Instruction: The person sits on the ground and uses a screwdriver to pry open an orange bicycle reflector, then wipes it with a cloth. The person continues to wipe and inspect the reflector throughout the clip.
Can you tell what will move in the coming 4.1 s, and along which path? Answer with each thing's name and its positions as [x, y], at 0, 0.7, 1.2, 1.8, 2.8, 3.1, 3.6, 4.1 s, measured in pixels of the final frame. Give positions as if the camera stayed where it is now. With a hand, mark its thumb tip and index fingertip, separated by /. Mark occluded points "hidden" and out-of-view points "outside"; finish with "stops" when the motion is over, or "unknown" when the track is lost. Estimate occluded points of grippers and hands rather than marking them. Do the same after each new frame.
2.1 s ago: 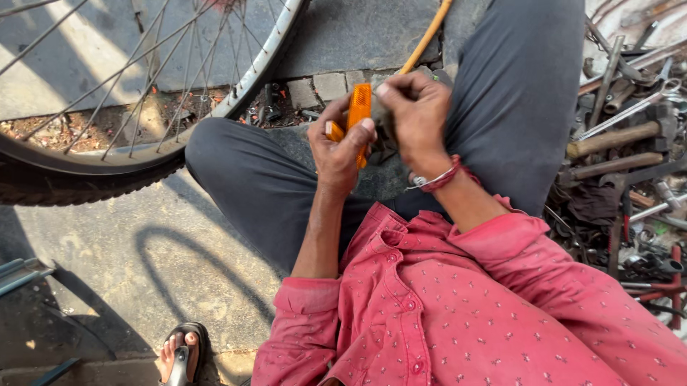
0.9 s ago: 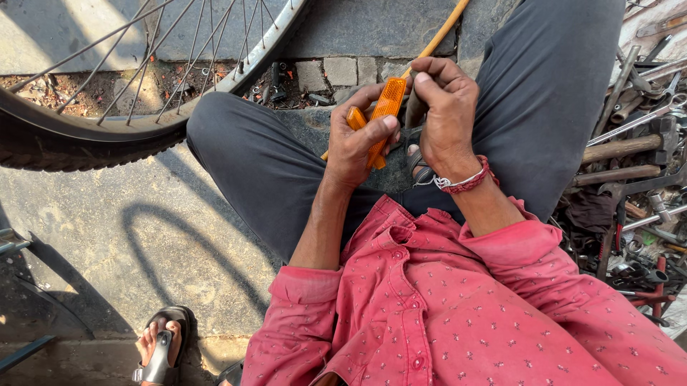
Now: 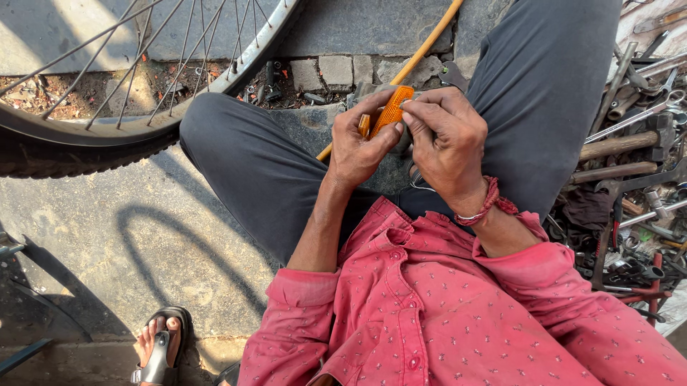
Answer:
orange bicycle reflector: [364, 127] [377, 127] [362, 127] [380, 129] [377, 130] [380, 129] [357, 132] [365, 141]
grey cloth: [401, 145] [390, 104] [401, 90] [389, 95] [387, 97] [387, 96] [409, 117] [405, 113]
left hand: [399, 125]/[397, 88] [402, 128]/[401, 94] [400, 129]/[397, 92] [405, 128]/[406, 98] [402, 125]/[397, 88] [406, 127]/[405, 94] [396, 129]/[393, 90] [364, 96]/[383, 74]
right hand: [407, 111]/[410, 103] [406, 108]/[406, 102] [419, 104]/[423, 100] [406, 111]/[406, 106] [411, 109]/[413, 104] [410, 106]/[412, 100] [416, 101]/[421, 94] [410, 97]/[413, 95]

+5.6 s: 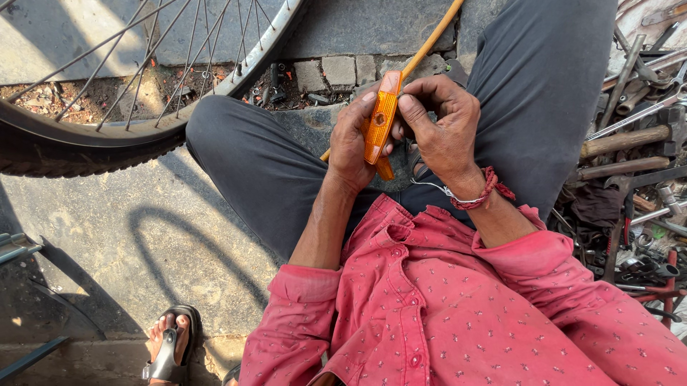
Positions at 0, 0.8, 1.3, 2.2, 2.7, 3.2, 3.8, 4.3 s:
orange bicycle reflector: [381, 117] [374, 120] [379, 126] [368, 123] [360, 118] [353, 119] [358, 115] [360, 109]
orange bicycle reflector: [380, 163] [381, 161] [363, 129] [378, 162] [374, 156] [370, 149] hidden hidden
grey cloth: [406, 118] [401, 111] [403, 112] [392, 107] [387, 110] [381, 116] stops
left hand: [368, 95]/[395, 80] [362, 92]/[383, 67] [362, 95]/[390, 82] [350, 93]/[375, 73] [346, 95]/[361, 70] [336, 91]/[356, 69] [343, 90]/[358, 65] [348, 94]/[355, 66]
right hand: [404, 98]/[404, 95] [403, 104]/[402, 98] [381, 115]/[384, 108] [398, 99]/[400, 96] [370, 151]/[370, 144] [375, 132]/[378, 127] [362, 138]/[365, 133] [367, 119]/[372, 120]

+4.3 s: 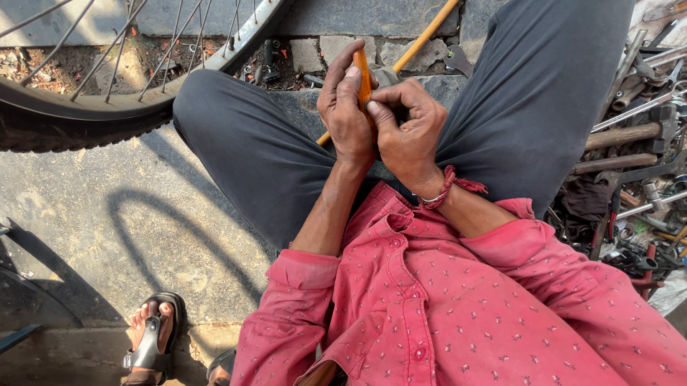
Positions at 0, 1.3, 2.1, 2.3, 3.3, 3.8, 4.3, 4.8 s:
orange bicycle reflector: [364, 90] [365, 84] [361, 84] [359, 92] [376, 82] [375, 88] [364, 92] [363, 98]
left hand: [352, 73]/[360, 43] [357, 80]/[355, 49] [355, 78]/[350, 48] [345, 75]/[340, 45] [373, 77]/[369, 48] [367, 83]/[367, 53] [345, 64]/[355, 41] [349, 65]/[347, 42]
right hand: [372, 100]/[377, 101] [377, 88]/[373, 92] [375, 100]/[377, 104] [379, 110]/[382, 112] [388, 90]/[386, 89] [386, 96]/[386, 98] [396, 97]/[397, 89] [378, 109]/[374, 102]

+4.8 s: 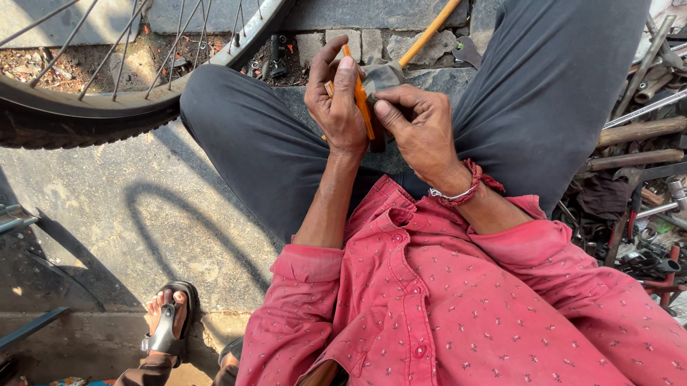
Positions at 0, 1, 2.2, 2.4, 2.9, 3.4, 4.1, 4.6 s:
orange bicycle reflector: [361, 94] [387, 95] [371, 108] [372, 109] [377, 109] [372, 105] [380, 110] [378, 112]
orange bicycle reflector: [332, 92] hidden hidden hidden hidden [385, 129] hidden hidden
grey cloth: [384, 92] [400, 130] [383, 124] [383, 124] [390, 119] [391, 114] [391, 124] [386, 124]
left hand: [345, 62]/[344, 38] [392, 84]/[391, 56] [368, 76]/[383, 51] [369, 79]/[383, 54] [370, 80]/[381, 53] [360, 69]/[380, 45] [382, 79]/[401, 55] [384, 82]/[401, 59]
right hand: [375, 106]/[371, 99] [394, 87]/[396, 95] [382, 104]/[380, 101] [384, 105]/[382, 101] [390, 110]/[387, 111] [395, 103]/[393, 98] [393, 101]/[398, 101] [393, 102]/[396, 106]

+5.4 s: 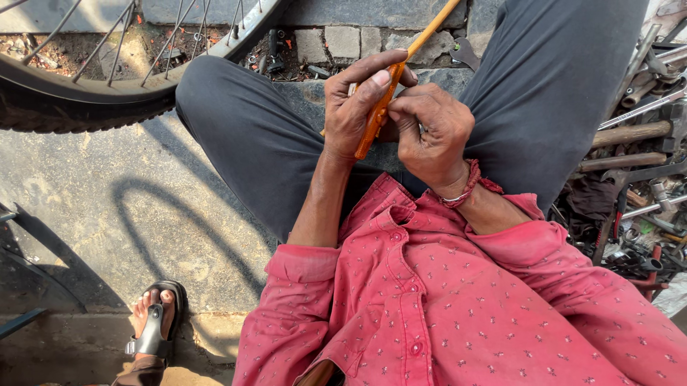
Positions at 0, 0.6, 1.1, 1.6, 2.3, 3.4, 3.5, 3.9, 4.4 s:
orange bicycle reflector: [378, 112] [367, 113] [364, 97] [365, 99] [366, 98] [360, 110] [360, 113] [359, 118] [368, 94]
orange bicycle reflector: hidden [384, 134] [375, 125] hidden hidden [380, 131] [382, 132] [384, 134] [338, 88]
grey cloth: [392, 120] [402, 109] [392, 120] [388, 118] [390, 106] [396, 109] [398, 110] [408, 108] [400, 114]
left hand: [383, 77]/[403, 56] [355, 78]/[387, 51] [353, 58]/[378, 36] [354, 62]/[377, 42] [352, 60]/[365, 41] [356, 68]/[379, 51] [355, 71]/[379, 55] [355, 72]/[381, 62] [365, 58]/[349, 50]
right hand: [395, 103]/[399, 104] [403, 99]/[414, 88] [397, 100]/[403, 94] [389, 103]/[393, 93] [383, 111]/[389, 98] [403, 91]/[411, 76] [404, 88]/[408, 78] [430, 74]/[427, 75] [388, 100]/[385, 107]

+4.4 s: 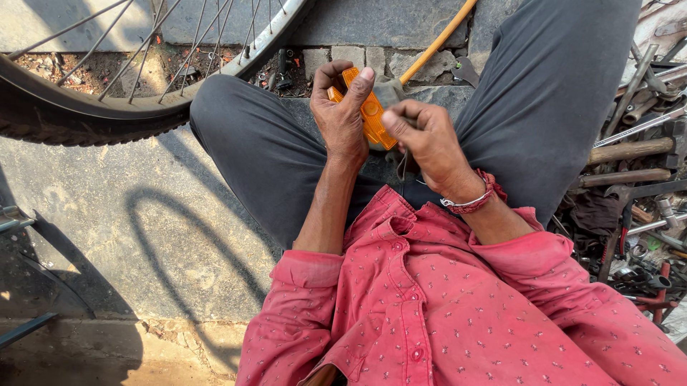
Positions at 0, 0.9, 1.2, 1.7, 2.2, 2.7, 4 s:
orange bicycle reflector: [369, 108] [358, 115] [370, 112] [379, 119] [376, 111] hidden [376, 123]
grey cloth: [400, 127] [387, 119] [389, 109] [395, 111] [390, 107] [394, 133] [394, 132]
left hand: [366, 74]/[352, 67] [333, 70]/[363, 65] [354, 68]/[378, 61] [377, 79]/[401, 76] [366, 84]/[384, 74] [374, 94]/[380, 79] [369, 81]/[385, 74]
right hand: [389, 114]/[386, 120] [389, 120]/[390, 103] [381, 123]/[382, 109] [385, 122]/[392, 120] [386, 114]/[393, 121] [384, 120]/[391, 122] [383, 122]/[385, 118]

